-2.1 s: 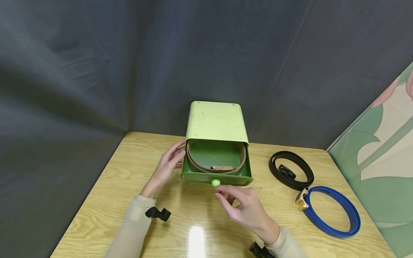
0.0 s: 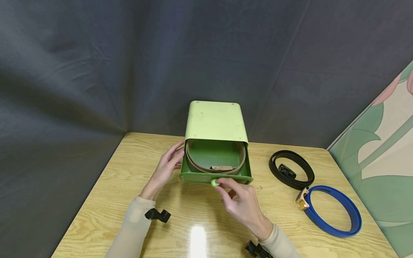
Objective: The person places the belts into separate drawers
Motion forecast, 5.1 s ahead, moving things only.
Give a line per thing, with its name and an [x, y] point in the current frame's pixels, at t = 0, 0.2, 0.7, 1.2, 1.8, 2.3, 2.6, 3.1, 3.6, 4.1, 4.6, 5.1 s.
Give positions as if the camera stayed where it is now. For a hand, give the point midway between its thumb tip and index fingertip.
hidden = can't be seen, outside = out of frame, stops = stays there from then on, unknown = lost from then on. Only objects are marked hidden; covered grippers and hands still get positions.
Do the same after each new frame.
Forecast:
green drawer with round knob: [216, 171] [216, 170] [215, 169] [216, 167] [216, 165] [217, 165] [217, 164] stops
right hand: [220, 186] [220, 186] [220, 184] [221, 182] [221, 178] [221, 177] [221, 177] [220, 176] [221, 175] [221, 174] stops

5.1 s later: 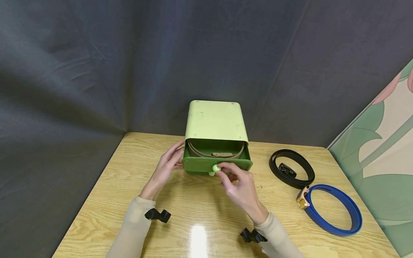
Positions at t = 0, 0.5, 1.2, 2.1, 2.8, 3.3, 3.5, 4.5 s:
green drawer with round knob: [217, 161] [218, 159] [218, 157] [217, 154] [217, 153] stops
right hand: [221, 170] [222, 168] [222, 166] [221, 162] [221, 159] [221, 158] stops

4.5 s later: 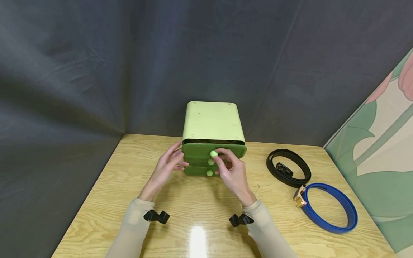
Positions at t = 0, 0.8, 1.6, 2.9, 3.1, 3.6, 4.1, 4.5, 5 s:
right hand: [219, 155] [218, 152] [218, 150] [218, 158] [218, 160] [215, 163] stops

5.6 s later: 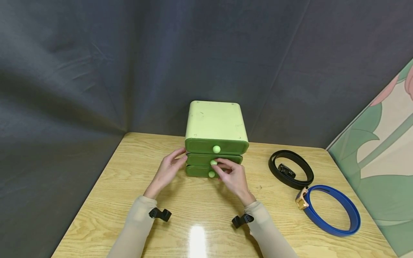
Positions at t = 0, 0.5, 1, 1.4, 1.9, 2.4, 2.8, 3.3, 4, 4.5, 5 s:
right hand: [217, 164] [217, 165] [217, 165] [218, 165] [217, 166] [218, 166] [217, 168] [217, 169] [218, 171] stops

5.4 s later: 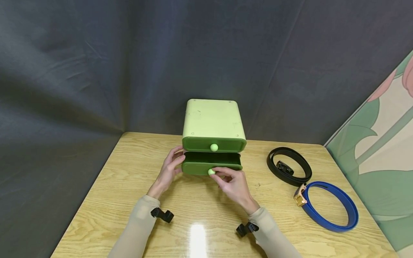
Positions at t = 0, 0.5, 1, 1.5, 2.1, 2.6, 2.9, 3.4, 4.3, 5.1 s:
green drawer with round knob: [212, 166] [212, 166] [212, 168] [212, 169] [212, 171] [212, 172] [212, 173] stops
right hand: [216, 174] [215, 176] [216, 177] [216, 180] [215, 182] [216, 185] [216, 186] [217, 189] [218, 193] [237, 200]

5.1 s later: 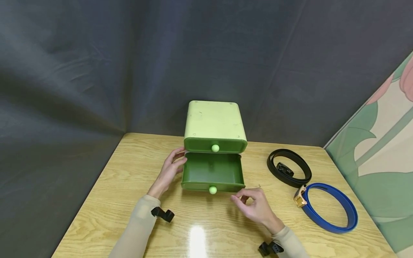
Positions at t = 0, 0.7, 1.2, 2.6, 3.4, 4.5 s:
right hand: [238, 201] [251, 188] [259, 179] [279, 166] [288, 164] [286, 170]

